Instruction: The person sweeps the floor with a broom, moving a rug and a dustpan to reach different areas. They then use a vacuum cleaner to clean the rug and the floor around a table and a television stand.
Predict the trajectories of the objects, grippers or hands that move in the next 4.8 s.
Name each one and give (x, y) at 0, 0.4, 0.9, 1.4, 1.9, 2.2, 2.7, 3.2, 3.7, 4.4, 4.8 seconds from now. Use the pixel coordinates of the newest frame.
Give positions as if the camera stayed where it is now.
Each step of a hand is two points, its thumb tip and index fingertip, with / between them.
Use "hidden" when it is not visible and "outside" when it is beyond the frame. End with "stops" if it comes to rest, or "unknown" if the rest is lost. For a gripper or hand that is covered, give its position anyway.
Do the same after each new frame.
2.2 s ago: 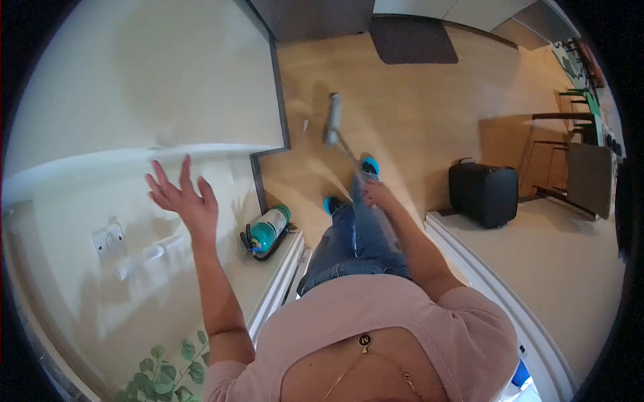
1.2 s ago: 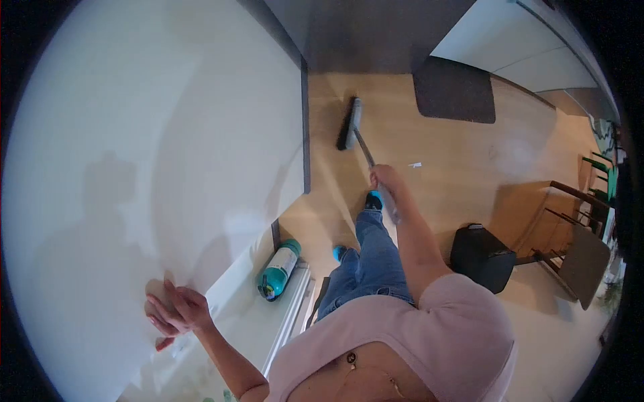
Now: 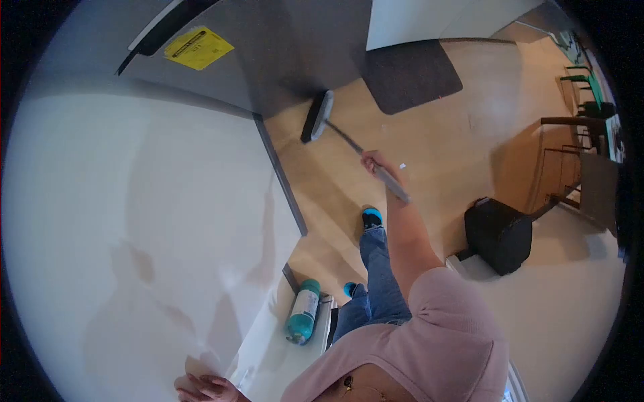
gray broom with metal handle: (350, 143) (411, 191) (337, 232) (403, 249) (356, 249) (447, 211) (476, 268) (478, 262) (496, 212) (488, 171) (516, 140)
left hand: (200, 377)/(188, 374) (203, 383)/(192, 379) (210, 390)/(203, 384) (213, 393)/(211, 389) (213, 390)/(209, 384) (214, 391)/(204, 386) (223, 392)/(205, 389) (287, 279)/(288, 261) (360, 105)/(368, 84) (384, 148)/(378, 132) (421, 238)/(412, 227)
right hand: (361, 152)/(365, 158) (415, 208)/(416, 212) (345, 247)/(345, 245) (397, 268)/(396, 262) (358, 256)/(359, 263) (440, 227)/(442, 231) (477, 277)/(475, 278) (473, 295)/(471, 294) (495, 212)/(494, 218) (495, 193)/(489, 192) (515, 154)/(517, 160)

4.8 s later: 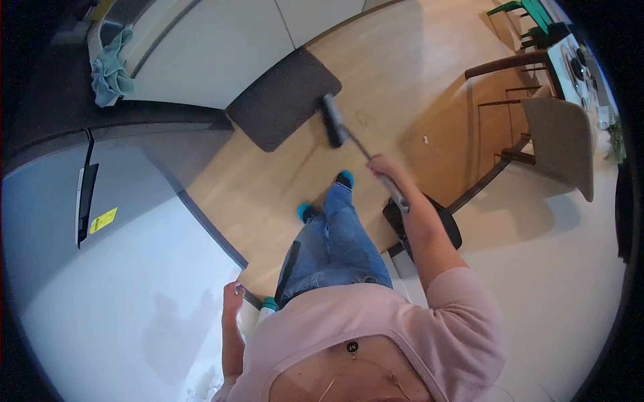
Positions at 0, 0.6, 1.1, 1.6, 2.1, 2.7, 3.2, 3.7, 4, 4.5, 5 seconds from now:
gray broom with metal handle: (362, 151) (377, 169) (267, 191) (304, 144) (331, 167) (344, 161) (403, 170) (416, 170) (414, 165) (423, 162) (378, 179)
dark gray floor mat: (283, 98) (283, 98) (283, 98) (283, 98) (283, 98) (293, 96) (293, 69) (289, 62) (299, 63) (285, 40) (234, 89)
left hand: (241, 290)/(237, 282) (232, 259)/(229, 250) (211, 210)/(211, 203) (211, 210)/(212, 206) (260, 151)/(262, 152) (284, 118)/(283, 128) (290, 52)/(284, 63) (266, 48)/(257, 58) (284, 45)/(270, 53) (270, 20)/(260, 28) (205, 76)/(196, 84)
right hand: (362, 170)/(368, 174) (380, 192)/(384, 192) (277, 210)/(280, 207) (311, 176)/(317, 166) (350, 217)/(355, 224) (362, 213)/(364, 221) (406, 236)/(410, 242) (413, 233)/(416, 238) (412, 229)/(416, 236) (419, 222)/(424, 229) (388, 222)/(390, 230)

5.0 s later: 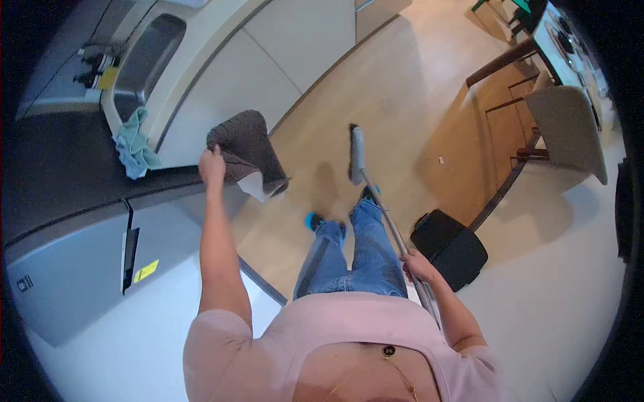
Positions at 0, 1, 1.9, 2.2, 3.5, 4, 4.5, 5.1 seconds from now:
gray broom with metal handle: (388, 219) (316, 199) (337, 135) (322, 137) (384, 151) (369, 129) (382, 97) (293, 146)
dark gray floor mat: (249, 153) (194, 258) (237, 194) (243, 178) (253, 154) (250, 158) (245, 162) (238, 182)
left hand: (220, 149)/(214, 155) (180, 262)/(179, 266) (209, 218)/(207, 224) (216, 203)/(211, 213) (224, 168)/(218, 175) (223, 165)/(220, 174) (212, 183)/(208, 192) (206, 211)/(204, 209)
right hand: (401, 257)/(404, 264) (319, 218)/(324, 221) (340, 147)/(343, 150) (337, 143)/(339, 147) (394, 162)/(396, 166) (372, 142)/(375, 145) (381, 114)/(383, 114) (305, 152)/(305, 156)

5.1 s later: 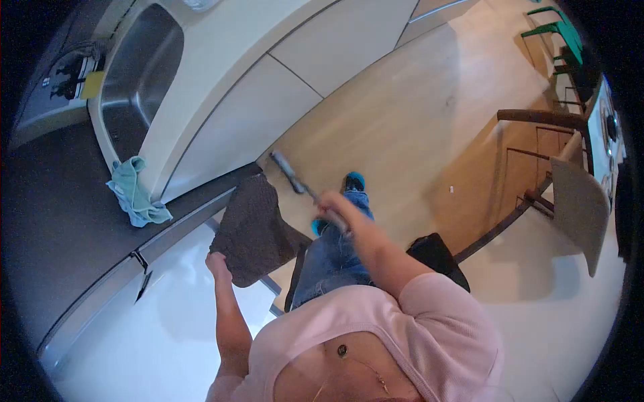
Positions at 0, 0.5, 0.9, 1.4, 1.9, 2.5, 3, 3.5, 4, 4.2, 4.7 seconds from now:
gray broom with metal handle: (312, 195) (422, 127) (404, 213) (373, 249) (399, 259) (396, 283) (404, 287) (453, 237) (442, 187) (461, 156) (488, 251)
dark gray floor mat: (254, 233) (263, 225) (257, 190) (275, 209) (325, 112) stops
left hand: (221, 255)/(219, 253) (248, 237)/(242, 224) (266, 211)/(249, 193) (269, 241)/(267, 232) (252, 264)/(253, 263) (270, 237)/(272, 226) (345, 156)/(345, 140) (406, 94)/(409, 78) (429, 48)/(433, 45) (451, 39)/(457, 39) (490, 86)/(491, 83)
right hand: (323, 205)/(323, 207) (413, 145)/(416, 150) (413, 231)/(414, 240) (388, 263)/(391, 273) (404, 267)/(404, 275) (394, 298)/(392, 303) (403, 287)/(399, 289) (439, 251)/(437, 253) (430, 185)/(427, 187) (448, 166)/(443, 167) (478, 251)/(477, 255)

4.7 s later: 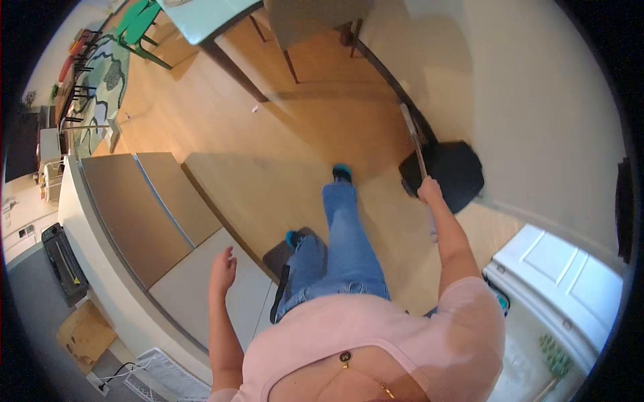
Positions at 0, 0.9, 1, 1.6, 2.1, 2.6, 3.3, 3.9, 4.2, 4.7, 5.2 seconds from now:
gray broom with metal handle: (422, 166) (372, 100) (368, 106) (348, 81) (305, 56) (319, 136) (309, 152) (228, 152) (315, 176) (233, 189) (275, 194)
left hand: (235, 260)/(232, 250) (264, 224)/(261, 217) (267, 217)/(264, 209) (261, 234)/(257, 227) (267, 242)/(263, 235) (227, 247)/(225, 235) (111, 263)/(103, 251) (116, 261)/(107, 253) (115, 261)/(107, 253) (114, 261)/(107, 254) (113, 264)/(106, 258)
right hand: (418, 186)/(424, 184) (373, 115)/(374, 113) (380, 123)/(380, 122) (364, 91)/(365, 85) (317, 65)/(320, 62) (338, 150)/(339, 135) (327, 173)/(330, 160) (235, 165)/(240, 162) (336, 212)/(342, 194) (241, 199)/(248, 203) (279, 201)/(285, 205)

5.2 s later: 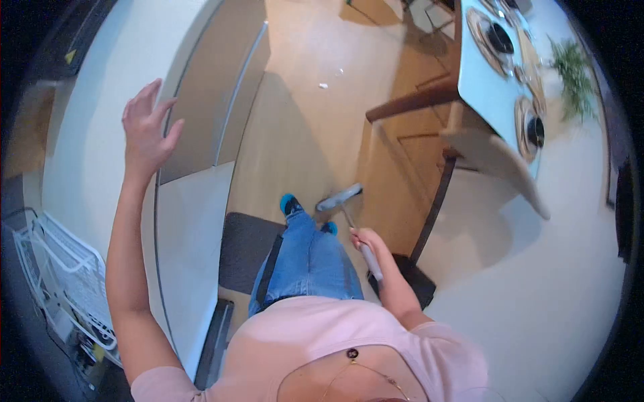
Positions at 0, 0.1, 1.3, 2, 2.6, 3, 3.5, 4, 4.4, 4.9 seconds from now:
gray broom with metal handle: (350, 221) (336, 194) (332, 129) (337, 116) (337, 95) (319, 151) (325, 53) (360, 162) (350, 92) (290, 145)
left hand: (174, 120)/(172, 99) (172, 121)/(169, 101) (164, 124)/(163, 100) (168, 125)/(163, 104) (165, 119)/(164, 99) (166, 114)/(166, 93) (167, 114)/(167, 92) (168, 114)/(169, 93) (170, 113)/(172, 92) (163, 113)/(168, 91)
right hand: (348, 229)/(350, 237) (338, 200)/(340, 209) (355, 139)/(356, 140) (354, 126)/(357, 124) (354, 110)/(359, 108) (336, 157)/(341, 158) (332, 60)/(338, 60) (385, 168)/(386, 169) (368, 112)/(368, 112) (305, 145)/(305, 146)

